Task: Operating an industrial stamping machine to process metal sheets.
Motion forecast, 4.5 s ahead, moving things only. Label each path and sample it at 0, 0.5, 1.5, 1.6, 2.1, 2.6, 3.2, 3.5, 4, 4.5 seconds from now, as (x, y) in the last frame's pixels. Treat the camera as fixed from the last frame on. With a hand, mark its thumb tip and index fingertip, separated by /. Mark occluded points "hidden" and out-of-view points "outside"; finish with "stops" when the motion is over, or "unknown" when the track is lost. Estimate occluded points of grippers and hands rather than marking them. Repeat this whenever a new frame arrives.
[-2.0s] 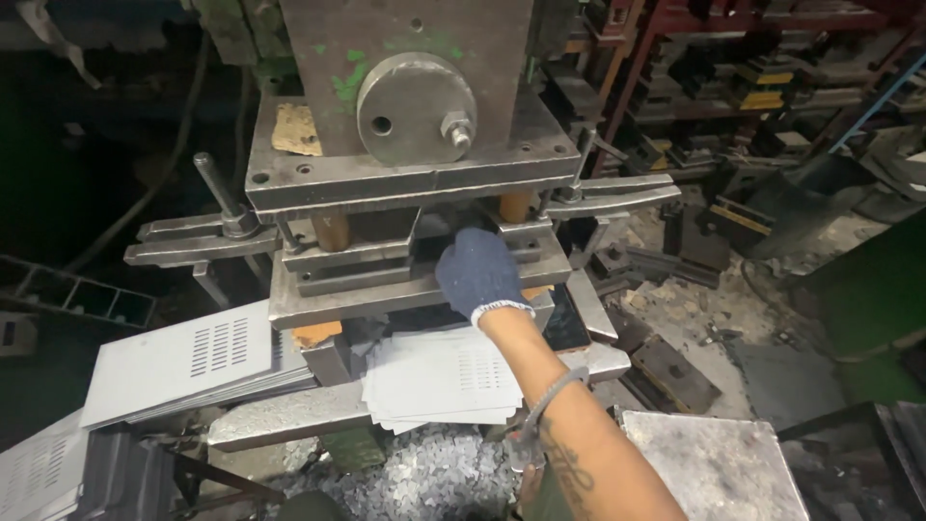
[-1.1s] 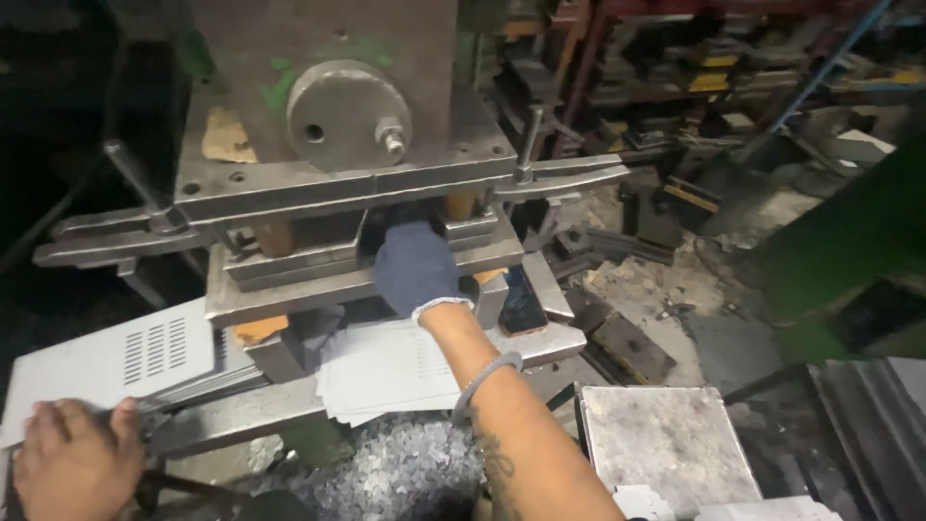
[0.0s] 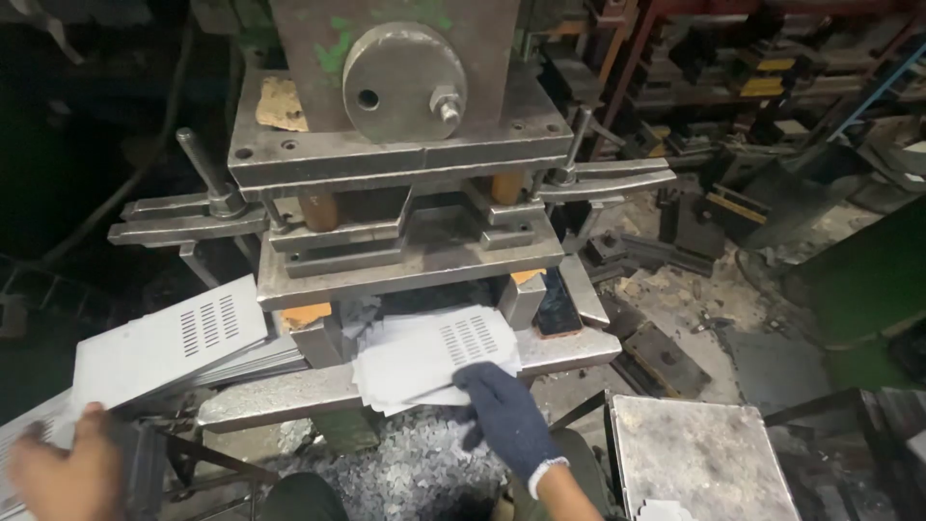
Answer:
slotted metal sheet: (171, 344) (195, 333) (198, 320) (221, 298) (409, 295) (416, 219) (413, 215) (410, 220) (413, 221) (431, 346)
slotted metal sheet: hidden hidden hidden (179, 334) (179, 334) (179, 334) (179, 334) (179, 323) (153, 349) (111, 409)
left hand: (96, 408)/(42, 423) (121, 349)/(96, 364) (142, 416)/(144, 420) (173, 400)/(184, 399) (316, 337)/(334, 336) (325, 354)/(353, 356) (124, 359)/(74, 375) (157, 389)/(92, 414) (125, 434)/(133, 444) (50, 484)/(68, 478)
right hand: (469, 381)/(453, 376) (557, 433)/(544, 434) (466, 428)/(451, 427) (443, 414)/(429, 406) (428, 394)/(419, 374) (421, 230)/(430, 240) (423, 233)/(431, 236) (421, 234)/(429, 236) (441, 237)/(437, 230) (469, 377)/(450, 376)

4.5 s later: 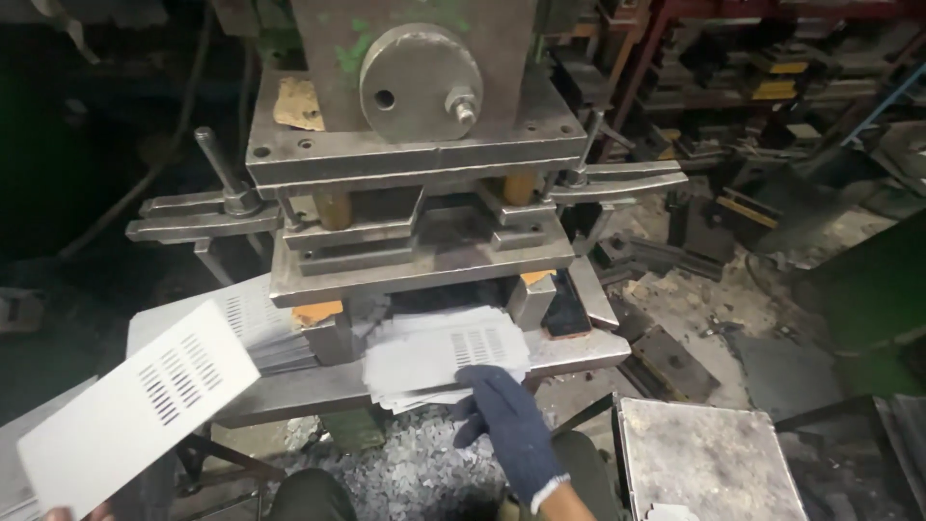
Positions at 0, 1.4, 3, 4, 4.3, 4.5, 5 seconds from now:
slotted metal sheet: (140, 410) (426, 232) (452, 359) (442, 358) stops
slotted metal sheet: (217, 318) (217, 318) hidden (438, 229) stops
slotted metal sheet: hidden hidden (199, 340) (199, 340) (199, 340) (200, 348) (202, 373)
left hand: (71, 480)/(87, 474) (124, 407)/(121, 410) unknown
right hand: (483, 384)/(464, 382) (436, 245)/(445, 249) (486, 390)/(473, 393) (448, 232)/(455, 243) (436, 237)/(444, 245) (434, 237)/(441, 244) (457, 246)/(454, 237)

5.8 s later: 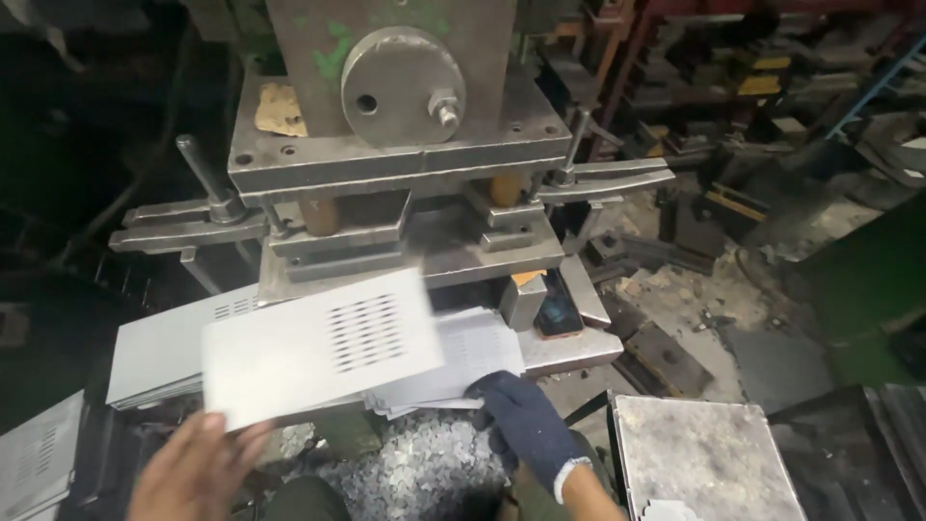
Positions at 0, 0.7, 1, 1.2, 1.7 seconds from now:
slotted metal sheet: (460, 355) (431, 352) stops
slotted metal sheet: (321, 347) (418, 219) stops
slotted metal sheet: (171, 344) (171, 344) (171, 344) (171, 344) (195, 333)
left hand: (208, 410)/(227, 409) (252, 372)/(272, 368) (107, 373)/(104, 375) (150, 363)/(104, 381) (134, 407)/(135, 409)
right hand: (484, 389)/(468, 388) (426, 230)/(435, 239) stops

